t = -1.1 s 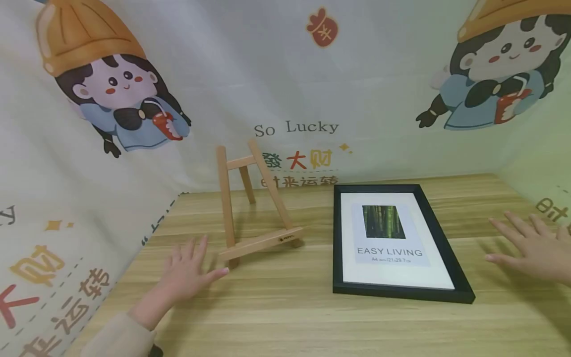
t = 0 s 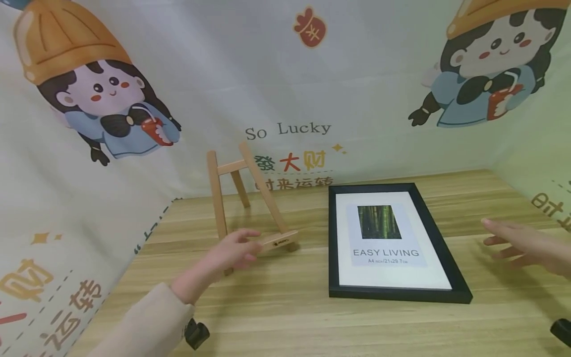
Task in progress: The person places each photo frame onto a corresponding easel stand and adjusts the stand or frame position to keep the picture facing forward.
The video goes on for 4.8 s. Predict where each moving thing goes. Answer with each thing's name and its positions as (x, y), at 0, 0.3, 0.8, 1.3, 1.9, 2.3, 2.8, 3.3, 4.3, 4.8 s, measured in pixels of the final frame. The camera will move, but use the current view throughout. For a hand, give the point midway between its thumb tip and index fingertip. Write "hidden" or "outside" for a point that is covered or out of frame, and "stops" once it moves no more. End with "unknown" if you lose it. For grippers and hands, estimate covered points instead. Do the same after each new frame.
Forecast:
left hand: (256, 235) (277, 240) (301, 249) (313, 256) (320, 258) (329, 264) (329, 268) (324, 264) (314, 257) (313, 253)
right hand: (467, 221) (454, 227) (442, 230) (435, 236) (428, 248) (428, 253) (426, 257) (423, 259) (426, 256) (430, 256)

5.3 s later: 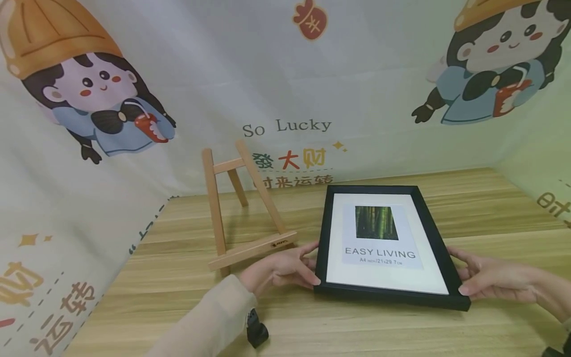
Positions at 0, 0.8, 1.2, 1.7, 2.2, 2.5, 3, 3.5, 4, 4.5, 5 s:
black photo frame: (381, 241) (379, 240) (380, 232) (379, 218) (376, 202) (374, 191) (370, 179) (359, 167) (347, 156) (333, 147) (312, 144)
left hand: (310, 254) (310, 257) (310, 254) (309, 250) (308, 245) (306, 242) (301, 238) (292, 230) (282, 221) (271, 214) (254, 213)
right hand: (434, 258) (432, 259) (435, 256) (436, 249) (433, 241) (430, 237) (427, 228) (416, 216) (403, 203) (389, 195) (370, 189)

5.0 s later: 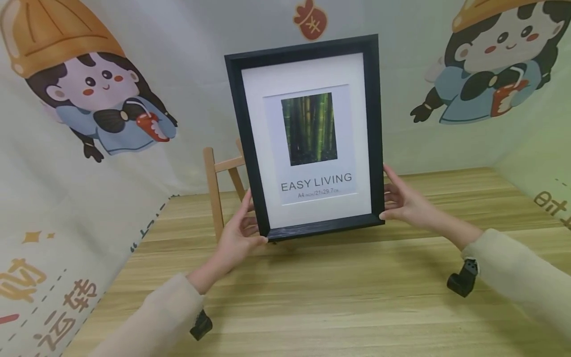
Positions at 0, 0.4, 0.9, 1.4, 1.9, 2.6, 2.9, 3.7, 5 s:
black photo frame: (312, 143) (298, 142) (279, 143) (262, 147) (248, 152) (237, 160) (236, 164) (235, 169) (234, 169)
left hand: (254, 212) (242, 213) (228, 215) (213, 218) (202, 221) (193, 227) stops
right hand: (369, 188) (356, 186) (339, 183) (324, 184) (311, 184) (299, 189) (297, 191) (294, 194) (293, 194)

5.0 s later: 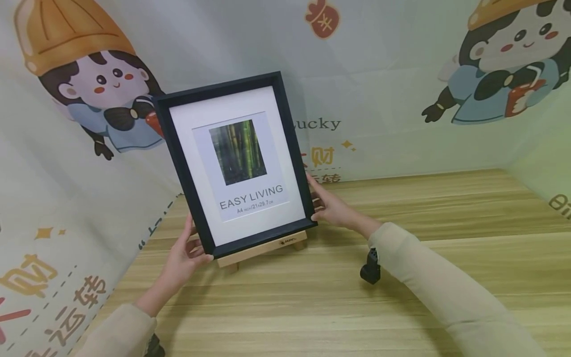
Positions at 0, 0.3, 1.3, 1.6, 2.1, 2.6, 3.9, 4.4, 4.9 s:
black photo frame: (243, 168) (242, 168) (242, 167) (242, 167) (243, 167) (243, 167) (265, 161) (277, 159) (289, 156)
small wooden easel stand: (262, 249) (262, 249) (262, 249) (262, 249) (262, 248) (263, 249) (277, 245) (287, 242) (297, 239)
left hand: (200, 228) (200, 229) (207, 233) (206, 234) (206, 236) (206, 236) (225, 230) (236, 226) (247, 222)
right hand: (301, 194) (301, 194) (298, 209) (297, 210) (297, 211) (296, 211) (316, 209) (325, 207) (335, 206)

